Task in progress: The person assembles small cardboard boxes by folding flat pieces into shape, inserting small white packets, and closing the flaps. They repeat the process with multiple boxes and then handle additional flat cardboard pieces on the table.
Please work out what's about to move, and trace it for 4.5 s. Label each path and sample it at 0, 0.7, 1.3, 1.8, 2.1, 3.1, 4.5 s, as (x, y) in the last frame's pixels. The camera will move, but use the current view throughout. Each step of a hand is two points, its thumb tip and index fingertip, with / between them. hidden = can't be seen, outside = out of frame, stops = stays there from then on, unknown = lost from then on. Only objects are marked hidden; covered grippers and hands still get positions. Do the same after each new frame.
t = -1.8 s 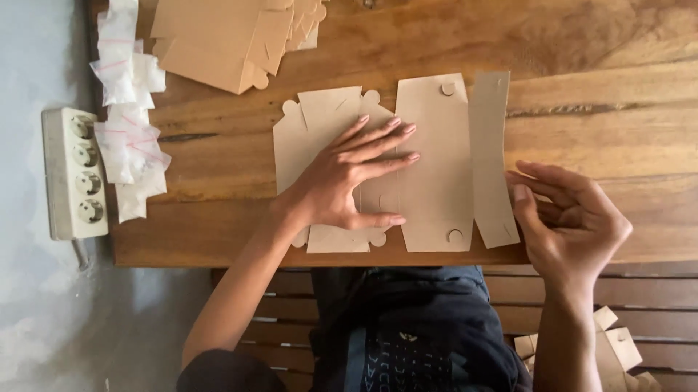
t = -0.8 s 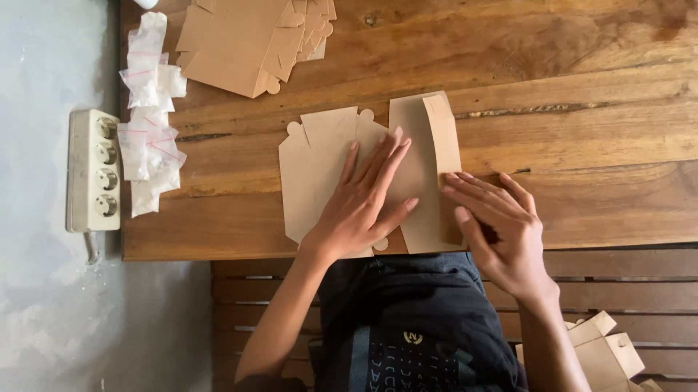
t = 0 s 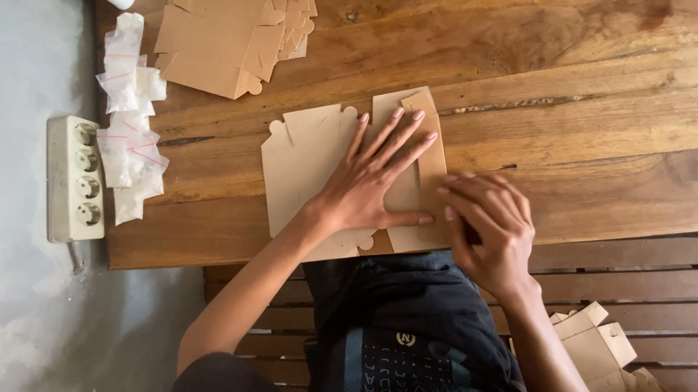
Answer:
left hand: (430, 225)/(431, 132) (425, 200)/(421, 128) (425, 201)/(416, 125) (425, 201)/(416, 126) (425, 200)/(416, 126) (424, 201)/(414, 126) (419, 205)/(413, 131)
right hand: (451, 205)/(441, 193) (432, 185)/(485, 128) (431, 152)/(471, 94) (438, 210)/(478, 155) (429, 186)/(479, 128) (440, 214)/(479, 159) (433, 215)/(458, 164)

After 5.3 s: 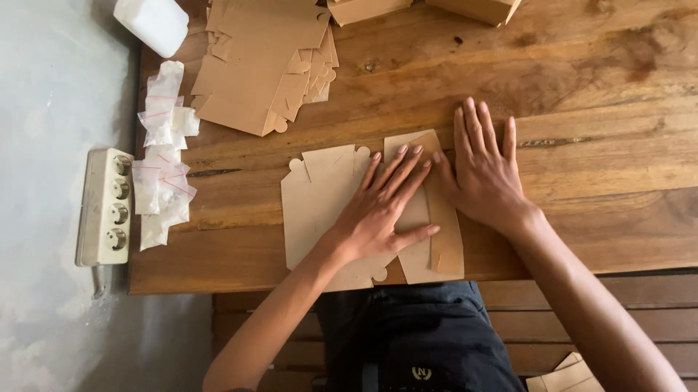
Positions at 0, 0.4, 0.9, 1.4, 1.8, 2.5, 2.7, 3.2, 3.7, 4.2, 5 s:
flat die-cut cardboard box blank: (387, 209) (386, 208) (386, 209) (387, 207) (387, 207) (367, 227) (374, 191) (385, 187) (393, 196) stops
left hand: (438, 234)/(429, 165) (437, 234)/(425, 165) (436, 234)/(425, 164) (437, 234)/(426, 164) (434, 225)/(424, 159) (265, 335)/(308, 249) (280, 243)/(274, 238) (294, 183)/(288, 187) (365, 214)/(336, 163) (444, 246)/(425, 174) (444, 232)/(442, 180)
right hand: (434, 160)/(457, 112) (435, 198)/(460, 147) (445, 249)/(467, 198) (436, 209)/(460, 158) (439, 153)/(451, 106) (480, 205)/(486, 194) (480, 188)/(496, 187) (471, 183)/(476, 179) (477, 188)/(478, 168) (489, 184)/(480, 169) (451, 221)/(472, 176)

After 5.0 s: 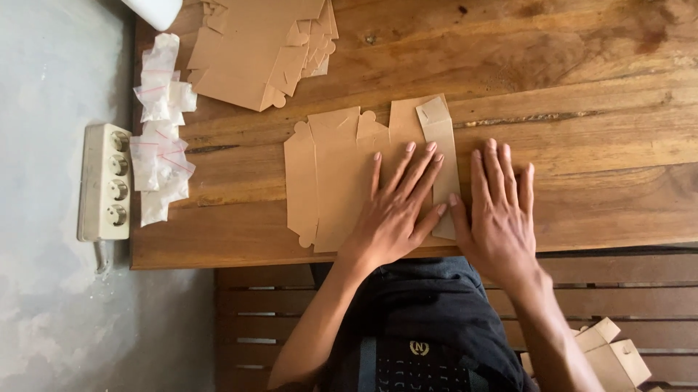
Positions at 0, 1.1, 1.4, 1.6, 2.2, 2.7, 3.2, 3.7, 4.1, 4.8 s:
left hand: (444, 210)/(443, 158) (416, 200)/(416, 193) (409, 199)/(413, 194) (408, 199)/(413, 191) (419, 191)/(421, 180) (419, 188)/(422, 174) (437, 198)/(421, 148) (434, 203)/(423, 153) (431, 207)/(425, 154) (434, 219)/(425, 160)
right hand: (451, 199)/(473, 154) (450, 194)/(474, 144) (450, 195)/(472, 144) (445, 181)/(472, 127) (439, 135)/(450, 84) (436, 197)/(442, 147) (439, 196)/(441, 147) (425, 116)/(439, 70) (435, 161)/(450, 111) (434, 156)/(455, 105)

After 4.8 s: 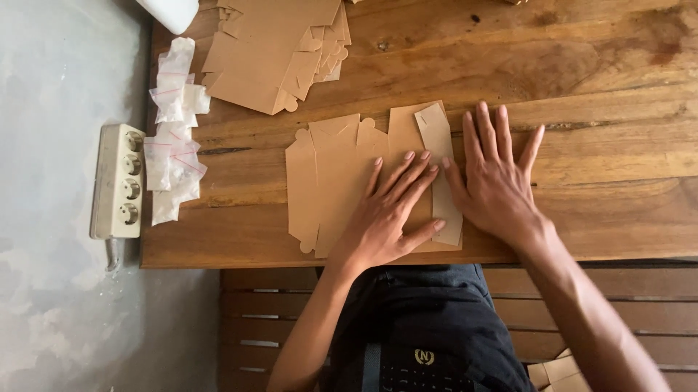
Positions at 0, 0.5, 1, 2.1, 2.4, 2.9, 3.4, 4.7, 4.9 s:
flat die-cut cardboard box blank: (388, 182) (388, 183) (389, 183) (391, 182) (391, 182) (390, 183) (389, 183) (365, 207) (376, 187)
left hand: (444, 225)/(436, 166) (443, 223)/(437, 168) (443, 226)/(436, 169) (442, 224)/(435, 168) (443, 223)/(435, 168) (442, 224)/(434, 170) (441, 224)/(433, 168) (424, 288)/(408, 260) (412, 238)/(387, 194)
right hand: (445, 162)/(467, 112) (445, 137)/(465, 90) (450, 214)/(468, 166) (446, 207)/(463, 156) (448, 210)/(465, 161) (446, 131)/(461, 85) (454, 204)/(471, 151) (485, 192)/(468, 175) (472, 185)/(482, 181)

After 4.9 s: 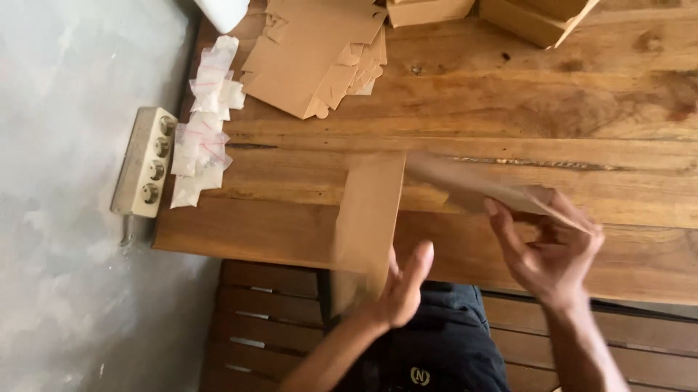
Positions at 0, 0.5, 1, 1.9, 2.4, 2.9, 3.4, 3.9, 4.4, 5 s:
flat die-cut cardboard box blank: (398, 196) (458, 157) (438, 160) (430, 165) (428, 168) (427, 177) (423, 179) (425, 178) (424, 179) (425, 168)
left hand: (428, 248)/(406, 205) (469, 206)/(452, 157) (461, 208)/(435, 158) (450, 220)/(429, 169) (457, 266)/(468, 231) (451, 278)/(453, 261) (453, 268)/(446, 265) (454, 263)/(443, 269) (448, 262)/(432, 247) (451, 257)/(437, 209)
right hand: (490, 205)/(500, 203) (462, 235)/(460, 248) (483, 245)/(482, 220) (478, 258)/(471, 241) (465, 258)/(459, 251) (469, 270)/(456, 261) (472, 260)/(486, 234) (466, 250)/(498, 205) (465, 240)/(492, 192) (455, 231)/(484, 180)

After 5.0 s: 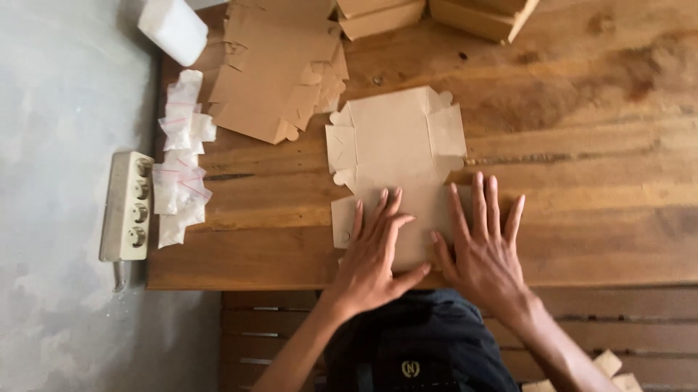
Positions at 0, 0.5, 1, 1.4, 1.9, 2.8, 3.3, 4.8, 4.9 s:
left hand: (431, 268)/(413, 221) (427, 252)/(407, 199) (429, 257)/(410, 203) (437, 265)/(410, 205) (437, 269)/(404, 195) (430, 253)/(402, 190) stops
right hand: (434, 240)/(455, 188) (436, 242)/(447, 186) (433, 239)/(445, 192) (440, 244)/(445, 207) (440, 260)/(446, 219) (449, 271)/(462, 224) (434, 225)/(452, 172) (443, 252)/(469, 202) (447, 263)/(472, 214)

